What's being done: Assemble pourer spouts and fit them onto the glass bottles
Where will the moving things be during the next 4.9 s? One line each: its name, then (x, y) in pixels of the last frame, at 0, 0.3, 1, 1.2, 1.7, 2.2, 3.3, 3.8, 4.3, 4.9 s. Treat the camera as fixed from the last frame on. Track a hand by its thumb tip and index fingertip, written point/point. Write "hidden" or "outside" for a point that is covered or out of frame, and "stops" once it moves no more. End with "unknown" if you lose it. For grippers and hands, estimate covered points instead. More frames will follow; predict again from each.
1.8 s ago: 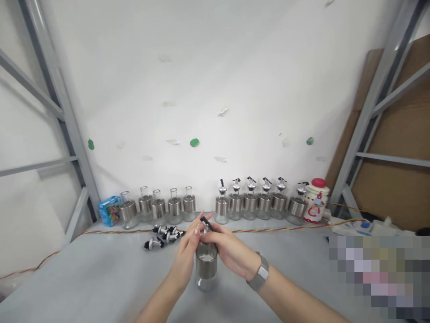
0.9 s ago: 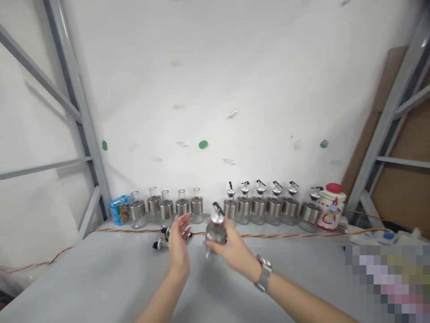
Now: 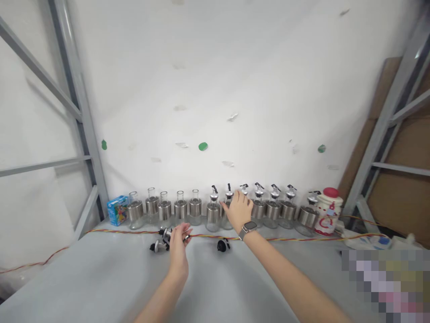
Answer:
steel-sleeved glass bottle: (196, 210) (196, 210) (196, 210) (196, 210) (196, 210) (196, 210) (196, 211) (190, 233) (214, 252) (225, 262)
black and chrome pourer spout: (223, 245) (223, 245) (223, 245) (223, 245) (223, 245) (223, 245) (223, 245) (223, 245) (234, 227) (229, 230)
left hand: (182, 226)/(186, 226) (183, 226)/(187, 226) (186, 227)/(190, 227) (185, 227)/(190, 226) (187, 227)/(191, 226) (189, 227)/(192, 227) (194, 233)/(185, 227) (201, 233)/(190, 227) (228, 258)/(218, 239) (232, 268)/(222, 235)
right hand: (225, 200)/(235, 189) (225, 201)/(228, 190) (226, 199)/(229, 189) (226, 201)/(231, 192) (226, 203)/(225, 194) (223, 204)/(226, 194) (192, 204)/(189, 203) (221, 245)/(216, 226) (235, 218)/(228, 219) (218, 219)/(225, 213)

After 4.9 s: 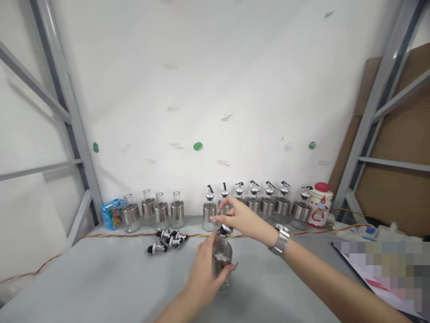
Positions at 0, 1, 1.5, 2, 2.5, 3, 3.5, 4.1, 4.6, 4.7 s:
steel-sleeved glass bottle: (222, 259) (217, 256) (215, 262) (216, 260) (215, 261) (216, 261) (216, 262) (209, 276) (198, 215) (195, 217)
black and chrome pourer spout: (225, 228) (218, 228) (216, 230) (214, 229) (215, 230) (215, 230) (215, 231) (208, 239) (199, 195) (193, 198)
left hand: (229, 265)/(219, 233) (224, 257)/(214, 228) (218, 242)/(217, 223) (215, 240)/(211, 227) (215, 239)/(214, 228) (218, 246)/(212, 227) (215, 245)/(215, 221) (217, 239)/(224, 242) (183, 226)/(180, 218) (182, 225)/(180, 219)
right hand: (214, 218)/(220, 212) (228, 214)/(223, 208) (224, 253)/(215, 237) (221, 255)/(212, 241) (219, 253)/(212, 237) (218, 278)/(210, 236) (212, 271)/(211, 237) (206, 291)/(205, 243) (193, 220)/(203, 205) (191, 219)/(199, 205)

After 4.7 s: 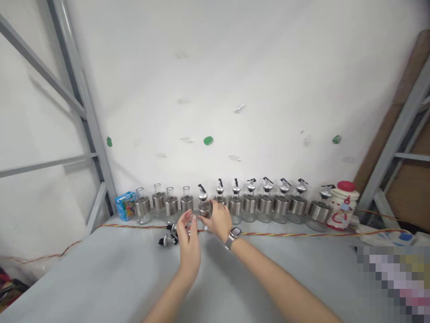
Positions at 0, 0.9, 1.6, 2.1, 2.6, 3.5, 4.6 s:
black and chrome pourer spout: (203, 193) (206, 185) stops
steel-sleeved glass bottle: (187, 205) (187, 205) (185, 206) (222, 232) (227, 249) (217, 256) (217, 257)
left hand: (193, 219)/(190, 213) (181, 216)/(181, 214) (174, 217)/(174, 214) (179, 239)/(188, 233) (191, 232)/(197, 229) (215, 220)/(216, 211) (219, 219)/(225, 217)
right hand: (201, 214)/(209, 200) (205, 207)/(211, 198) (183, 205)/(190, 192) (220, 234)/(232, 208) (221, 255)/(226, 228) (209, 267)/(215, 236) (211, 264)/(216, 236)

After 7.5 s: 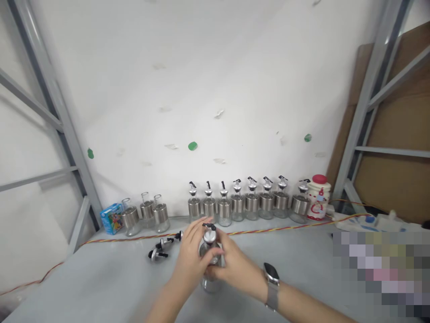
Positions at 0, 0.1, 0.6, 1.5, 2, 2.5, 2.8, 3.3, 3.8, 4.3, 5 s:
steel-sleeved glass bottle: (211, 263) (211, 263) (210, 266) (209, 260) (211, 255) (209, 260) (209, 259) (210, 252) (203, 265) (203, 264) (176, 209)
black and chrome pourer spout: (210, 233) (210, 234) (207, 234) (208, 231) (209, 226) (206, 228) (207, 228) (207, 224) (201, 230) (202, 231) (178, 190)
left hand: (219, 249)/(214, 223) (220, 251)/(212, 218) (209, 244)/(211, 223) (213, 243)/(207, 230) (212, 241)/(207, 221) (208, 236)/(209, 227) (207, 236)/(208, 227) (214, 240)/(203, 216) (208, 232)/(211, 228) (208, 238)/(210, 231) (152, 229)/(153, 224)
right hand: (212, 264)/(211, 226) (214, 258)/(211, 226) (208, 245)/(203, 231) (209, 269)/(208, 242) (214, 251)/(209, 226) (207, 249)/(205, 226) (206, 249)/(205, 223) (209, 265)/(209, 227) unknown

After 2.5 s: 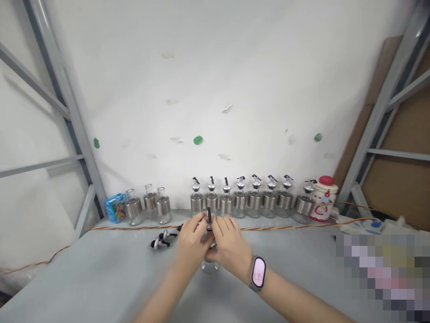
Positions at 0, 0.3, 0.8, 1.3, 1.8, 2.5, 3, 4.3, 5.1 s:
steel-sleeved glass bottle: (210, 252) (210, 251) (212, 244) (205, 257) (204, 256) (179, 201) (179, 204) stops
black and chrome pourer spout: (209, 222) (209, 221) (210, 218) (204, 223) (204, 224) (182, 184) stops
steel-sleeved glass bottle: (163, 208) (163, 208) (163, 208) (163, 208) (163, 208) (163, 208) (163, 208) (221, 245) (208, 255)
left hand: (210, 229)/(211, 220) (209, 229)/(211, 220) (216, 233)/(206, 209) (211, 225)/(214, 222) (211, 231)/(213, 225) (154, 220)/(156, 215) (160, 223)/(159, 220) (167, 240)/(172, 230) (194, 215)/(198, 212)
right hand: (208, 242)/(207, 220) (207, 242)/(207, 217) (210, 257)/(211, 221) unknown

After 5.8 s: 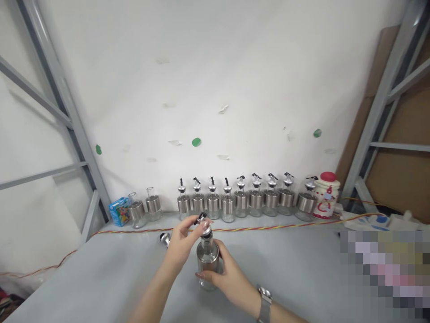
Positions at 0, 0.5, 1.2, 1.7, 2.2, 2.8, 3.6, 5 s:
steel-sleeved glass bottle: (208, 262) (211, 263) (217, 267) (219, 268) (219, 268) (219, 256) (218, 252) (216, 246)
black and chrome pourer spout: (206, 228) (210, 232) (215, 234) (216, 234) (217, 235) (218, 225) (217, 222) (213, 221)
left hand: (206, 225)/(209, 222) (208, 229)/(212, 224) (216, 248)/(215, 228) (222, 247)/(216, 230) (222, 247)/(217, 227) (220, 245)/(214, 223) (217, 241)/(212, 219) (224, 253)/(210, 222)
right hand: (202, 275)/(206, 244) (206, 270)/(210, 234) (211, 254)/(214, 237) (217, 247)/(216, 237) (215, 244)/(221, 243) (218, 235)/(215, 226) (215, 234)/(216, 224) (238, 240)/(234, 226)

